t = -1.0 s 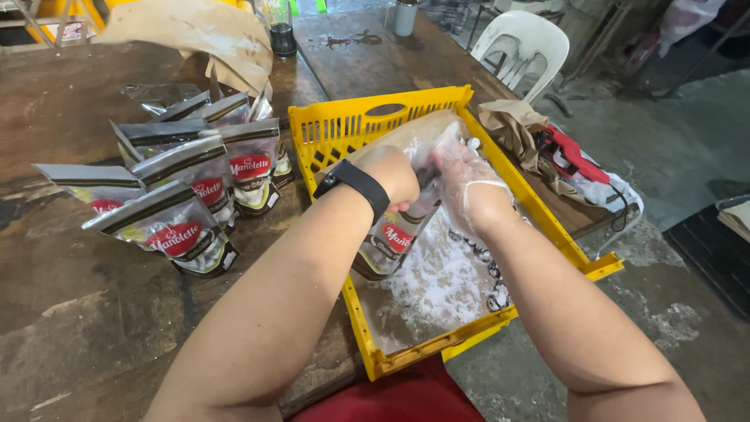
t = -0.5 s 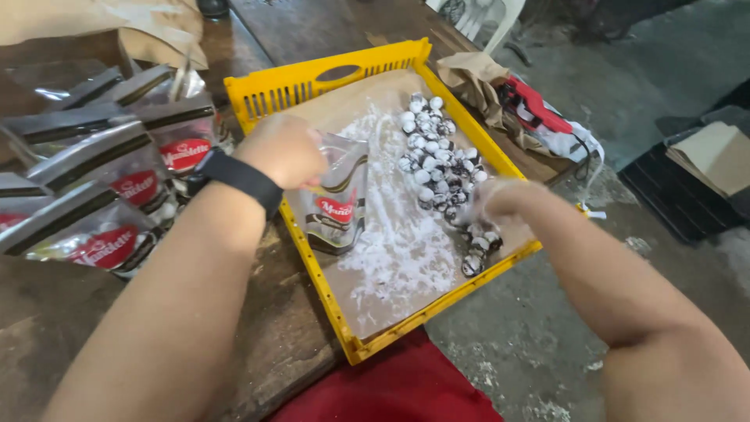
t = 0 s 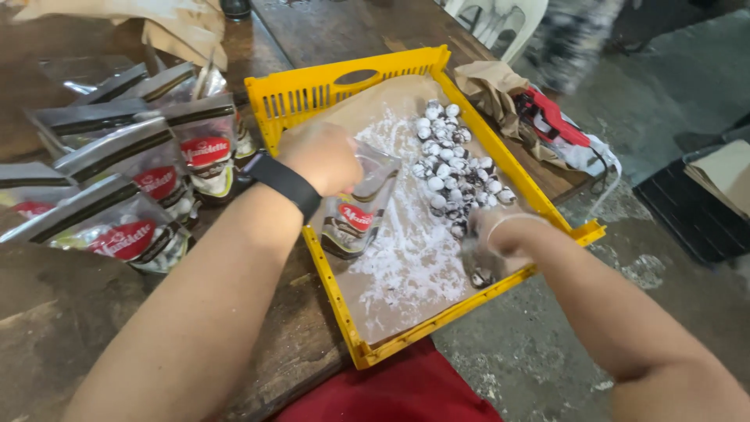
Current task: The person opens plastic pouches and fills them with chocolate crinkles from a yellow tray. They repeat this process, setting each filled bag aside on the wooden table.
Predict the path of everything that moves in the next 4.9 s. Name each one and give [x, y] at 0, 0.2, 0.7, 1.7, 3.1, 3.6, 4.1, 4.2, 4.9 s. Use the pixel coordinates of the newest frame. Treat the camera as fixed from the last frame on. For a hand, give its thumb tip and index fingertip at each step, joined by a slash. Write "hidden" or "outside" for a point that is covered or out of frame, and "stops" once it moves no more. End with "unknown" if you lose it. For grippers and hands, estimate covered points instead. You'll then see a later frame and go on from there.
clear plastic pouch with red label: [356, 207] [371, 210] [394, 209] [364, 205] [364, 205] [364, 206] [360, 205] [358, 206] [364, 200]
handful of powdered chocolate crinkles: [478, 244] [466, 139] [419, 132] hidden hidden hidden hidden hidden hidden
handful of powdered chocolate crinkles: hidden hidden hidden hidden hidden [395, 230] [425, 92] [392, 120] hidden
left hand: [347, 177]/[345, 179] [371, 183]/[365, 175] [393, 173]/[391, 183] [364, 156]/[359, 157] [364, 169]/[361, 178] [359, 173]/[354, 174] [366, 164]/[365, 174] [367, 166]/[362, 174] [364, 232]/[326, 162]
right hand: [468, 247]/[468, 227] [449, 158]/[458, 136] [419, 119]/[427, 106] [447, 242]/[447, 218] [408, 247]/[411, 225] [404, 235]/[389, 227] [407, 130]/[410, 89] [389, 141]/[389, 99] [424, 194]/[432, 116]

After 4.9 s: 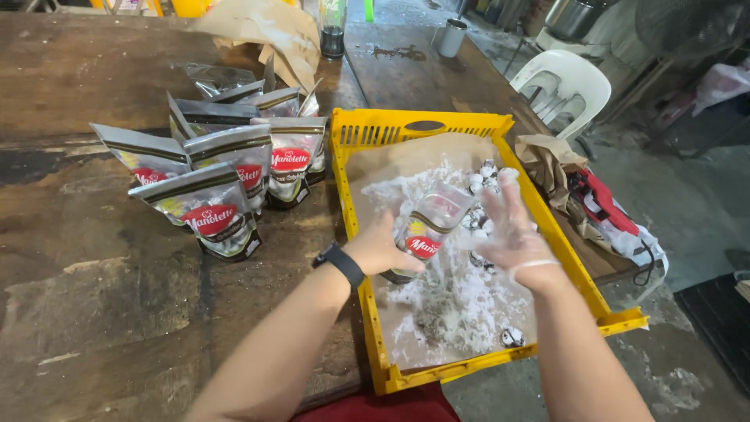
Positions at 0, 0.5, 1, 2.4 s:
clear plastic pouch with red label: [425, 237] [430, 256] [432, 270] [449, 311]
left hand: [421, 266]/[398, 196] [435, 255]/[435, 243] [419, 246]/[426, 249] [441, 296]/[439, 291]
right hand: [483, 244]/[506, 178] [474, 240]/[471, 229] [484, 270]/[479, 253] [476, 319]/[474, 296]

